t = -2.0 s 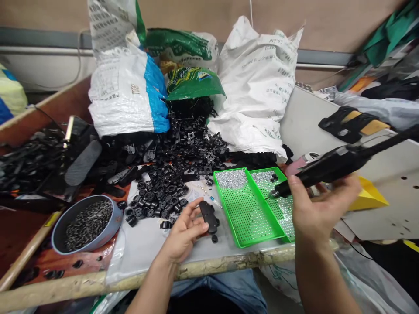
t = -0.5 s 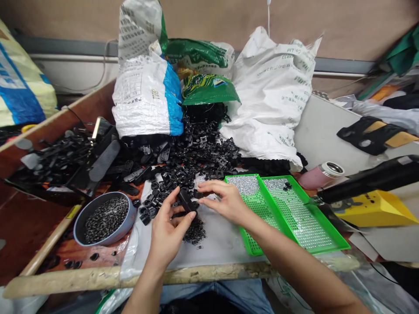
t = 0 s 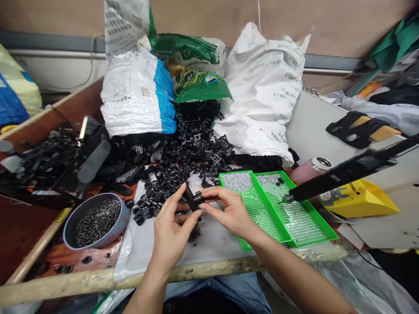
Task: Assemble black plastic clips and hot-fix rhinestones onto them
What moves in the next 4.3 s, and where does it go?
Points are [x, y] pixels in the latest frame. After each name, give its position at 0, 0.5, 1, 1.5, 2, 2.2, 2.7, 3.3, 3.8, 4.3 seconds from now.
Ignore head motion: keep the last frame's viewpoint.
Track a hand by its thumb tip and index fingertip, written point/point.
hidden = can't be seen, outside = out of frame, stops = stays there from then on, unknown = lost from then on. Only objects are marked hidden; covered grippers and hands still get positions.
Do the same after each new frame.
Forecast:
black electric screwdriver: [340, 174] [340, 174] [377, 170] [305, 191] [337, 192] [346, 193] [346, 171] stops
black plastic clip assembly: [191, 199] [197, 202] [220, 211] [225, 211] [226, 214] [218, 210] [200, 200] [210, 204] [217, 208] [224, 212]
left hand: [199, 210]/[185, 185] [200, 209]/[184, 185] [225, 217]/[218, 206] [231, 221]/[226, 210] [232, 221]/[227, 215] [220, 217]/[221, 208] [205, 205]/[194, 189] [215, 217]/[204, 190] [220, 219]/[216, 196] [230, 221]/[229, 211]
right hand: [201, 206]/[200, 196] [211, 231]/[207, 227] [329, 173]/[360, 173] [248, 191]/[252, 177] unknown

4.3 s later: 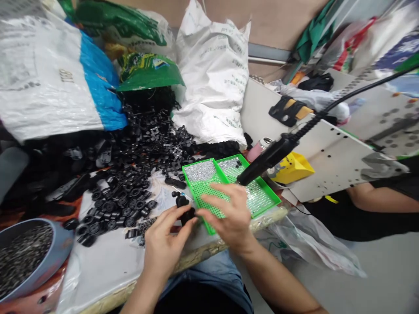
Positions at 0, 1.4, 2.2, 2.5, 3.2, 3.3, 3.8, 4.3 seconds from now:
black electric screwdriver: [268, 159] [274, 179] [225, 199] [277, 158] [266, 170] stops
black plastic clip assembly: [185, 210] [195, 221] [192, 225] [170, 278] hidden hidden hidden hidden
black plastic clip body with arms: hidden hidden hidden hidden hidden hidden [147, 198] [138, 216]
left hand: [191, 219]/[190, 208] [202, 223]/[197, 213] [200, 225]/[198, 217] [164, 294]/[170, 266] unknown
right hand: [208, 201]/[215, 194] [231, 182]/[238, 176] [197, 200]/[203, 194] [256, 167]/[280, 157] [146, 171]/[145, 172] [146, 171]/[143, 172] [156, 196]/[147, 198] [155, 211]/[144, 215]

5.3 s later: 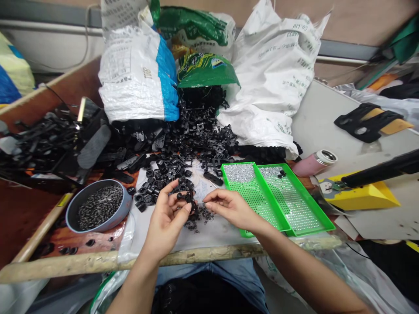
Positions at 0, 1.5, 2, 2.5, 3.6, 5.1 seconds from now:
black plastic clip body with arms: [187, 200] [196, 203] [204, 208] [212, 207] [232, 192] [219, 205]
oblong black plastic clip cover: [213, 179] [213, 179] [213, 179] [213, 179] [212, 206] [213, 200]
left hand: [190, 203]/[178, 182] [199, 209]/[194, 195] [202, 213]/[200, 198] [203, 202]/[210, 201] [212, 190]/[210, 187] [215, 194]/[211, 182]
right hand: [206, 205]/[204, 204] [210, 199]/[204, 197] [213, 203]/[204, 206] [216, 210]/[214, 208] [233, 191]/[229, 188] [216, 199]/[220, 193]

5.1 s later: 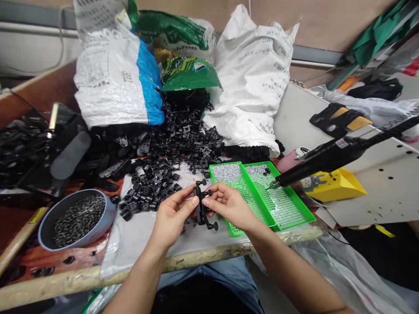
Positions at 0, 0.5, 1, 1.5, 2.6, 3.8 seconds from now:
black plastic clip body with arms: [205, 209] [208, 205] [208, 201] [203, 208] [196, 193] [212, 215]
oblong black plastic clip cover: [200, 204] [202, 200] [203, 195] [200, 201] [194, 194] [211, 217]
left hand: [199, 198]/[197, 186] [209, 211]/[199, 187] [210, 206]/[199, 185] [207, 204]/[196, 191] [201, 195]/[195, 187] [203, 214]/[206, 206]
right hand: [201, 203]/[206, 196] [204, 200]/[210, 196] [205, 197]/[213, 196] [243, 157]/[237, 157] [205, 202]/[198, 198] [227, 204]/[213, 200]

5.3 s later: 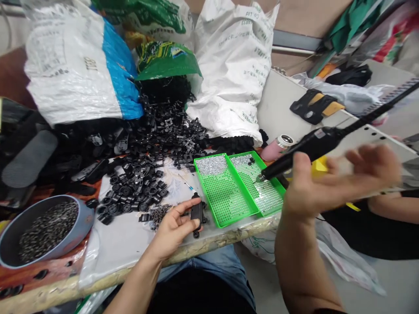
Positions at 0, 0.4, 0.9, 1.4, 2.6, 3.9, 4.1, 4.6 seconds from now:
black electric screwdriver: [302, 152] [271, 171] [270, 172] [240, 183] [273, 178] [253, 192] stops
black plastic clip body with arms: [197, 215] [204, 214] stops
left hand: [203, 222]/[201, 201] [212, 221]/[207, 204] [212, 219]/[208, 204] [212, 222]/[210, 210] [211, 215]/[201, 198] stops

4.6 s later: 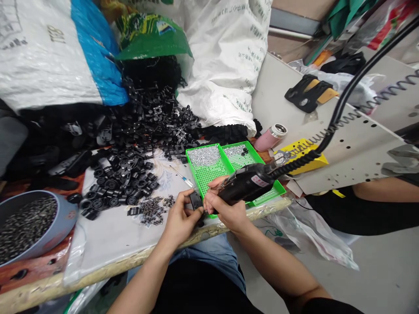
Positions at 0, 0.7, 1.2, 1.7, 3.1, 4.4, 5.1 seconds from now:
black electric screwdriver: [245, 185] [247, 179] [244, 187] [231, 200] [232, 163] hidden hidden
black plastic clip body with arms: [196, 205] [196, 205] [196, 205] [195, 204] [196, 203] [69, 277] hidden
left hand: [203, 209]/[195, 192] [202, 208]/[194, 192] [203, 208]/[195, 192] [203, 207]/[194, 193] [202, 203]/[197, 193] [57, 294]/[56, 244] unknown
right hand: [206, 194]/[212, 186] [208, 188]/[213, 182] [205, 196]/[210, 190] [194, 204]/[202, 208] [196, 172]/[203, 166] [116, 213]/[110, 211] outside

